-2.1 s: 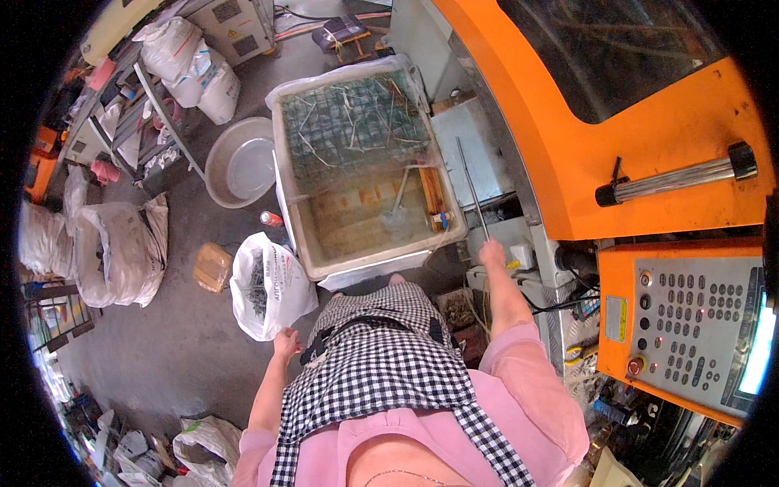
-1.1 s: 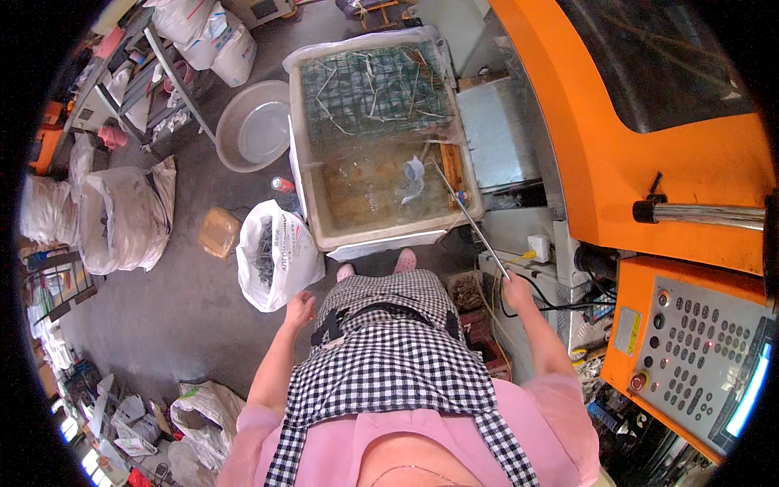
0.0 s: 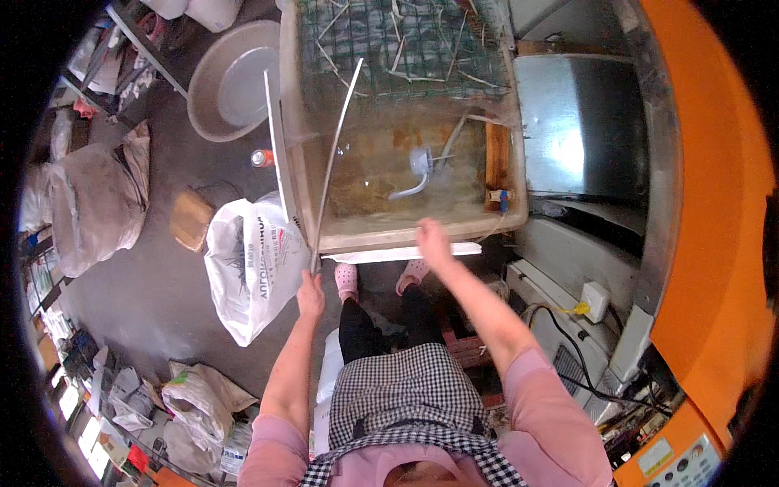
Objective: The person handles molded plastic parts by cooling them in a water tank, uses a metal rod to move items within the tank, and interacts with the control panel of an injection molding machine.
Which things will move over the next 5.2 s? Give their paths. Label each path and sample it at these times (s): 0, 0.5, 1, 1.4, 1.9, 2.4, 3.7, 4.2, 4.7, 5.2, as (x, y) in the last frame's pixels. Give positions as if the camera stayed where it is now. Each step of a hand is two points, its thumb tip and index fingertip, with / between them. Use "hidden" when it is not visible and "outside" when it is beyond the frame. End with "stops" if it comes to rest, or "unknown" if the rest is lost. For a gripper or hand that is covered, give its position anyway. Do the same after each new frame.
long metal rod: (330, 168) (324, 178) (333, 183) (333, 179) (333, 179) (333, 179) (333, 179) (333, 179) (339, 188) (344, 189)
gray molded plastic part: (420, 164) (420, 164) (404, 163) (385, 169) (394, 178) (395, 168) (386, 185) (383, 150) (376, 137) (376, 137)
thin gray plastic sprue: (442, 158) (442, 158) (428, 154) (415, 168) (393, 191) (390, 183) (379, 197) (212, 286) hidden hidden
left hand: (316, 279)/(310, 279) (316, 275)/(311, 272) (331, 244)/(323, 243) (378, 177)/(366, 179) (388, 200)/(377, 180) (393, 202)/(395, 181) (371, 193)/(375, 191) (229, 280)/(225, 275) (297, 323)/(290, 313) (300, 331)/(295, 322)
right hand: (413, 234)/(415, 228) (413, 176)/(434, 171) (399, 176)/(414, 163) (390, 197)/(392, 181) (404, 188)/(408, 181) (401, 184)/(405, 181) (389, 202)/(403, 192) (378, 172)/(387, 171) (324, 251)/(332, 251) (336, 234)/(343, 231)

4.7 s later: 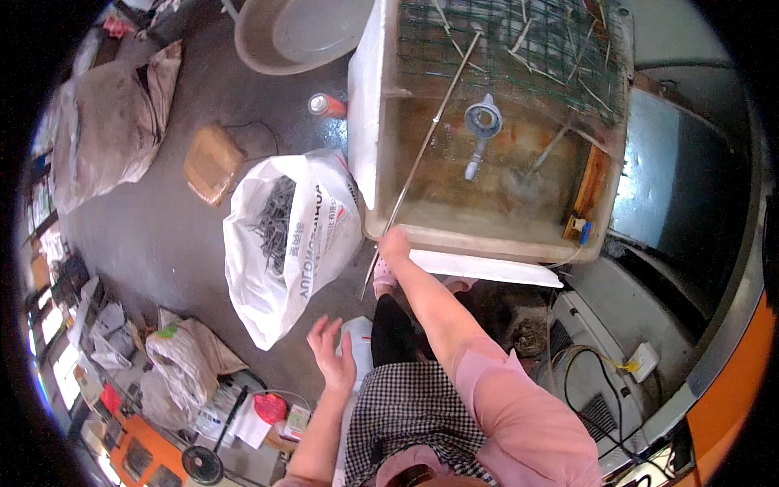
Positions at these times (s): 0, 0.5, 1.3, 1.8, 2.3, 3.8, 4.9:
long metal rod: (416, 164) (433, 171) (541, 275) (524, 241) (527, 230) (533, 209) (542, 215)
left hand: (345, 335)/(338, 322) (349, 347)/(344, 335) (390, 390)/(389, 379) (389, 377)/(387, 366) (376, 374)/(373, 362) (399, 353)/(398, 340) (411, 357)/(413, 345)
right hand: (380, 236)/(389, 237) (408, 224)/(417, 221) (547, 353)/(554, 331) (529, 271)/(528, 254) (530, 276)/(531, 256) (534, 232)/(536, 216) (539, 233)/(542, 217)

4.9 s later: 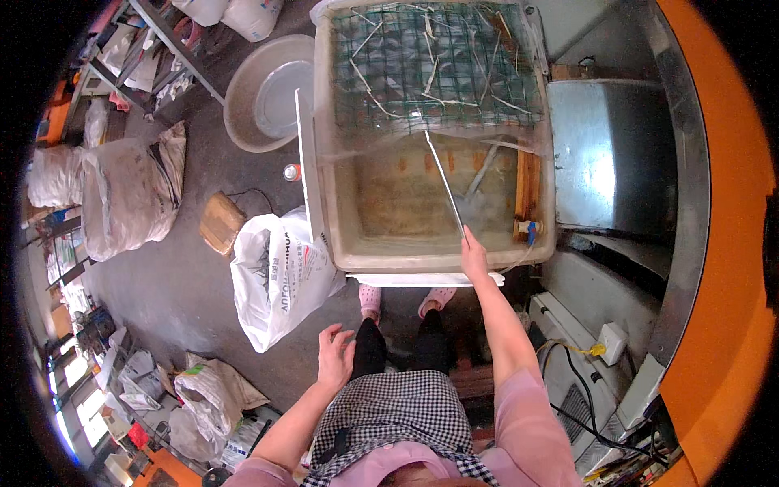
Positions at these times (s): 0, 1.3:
long metal rod: (460, 224) (369, 215)
left hand: (350, 345)/(348, 335) (291, 392)/(287, 385)
right hand: (463, 240)/(465, 226) (373, 270)/(383, 244)

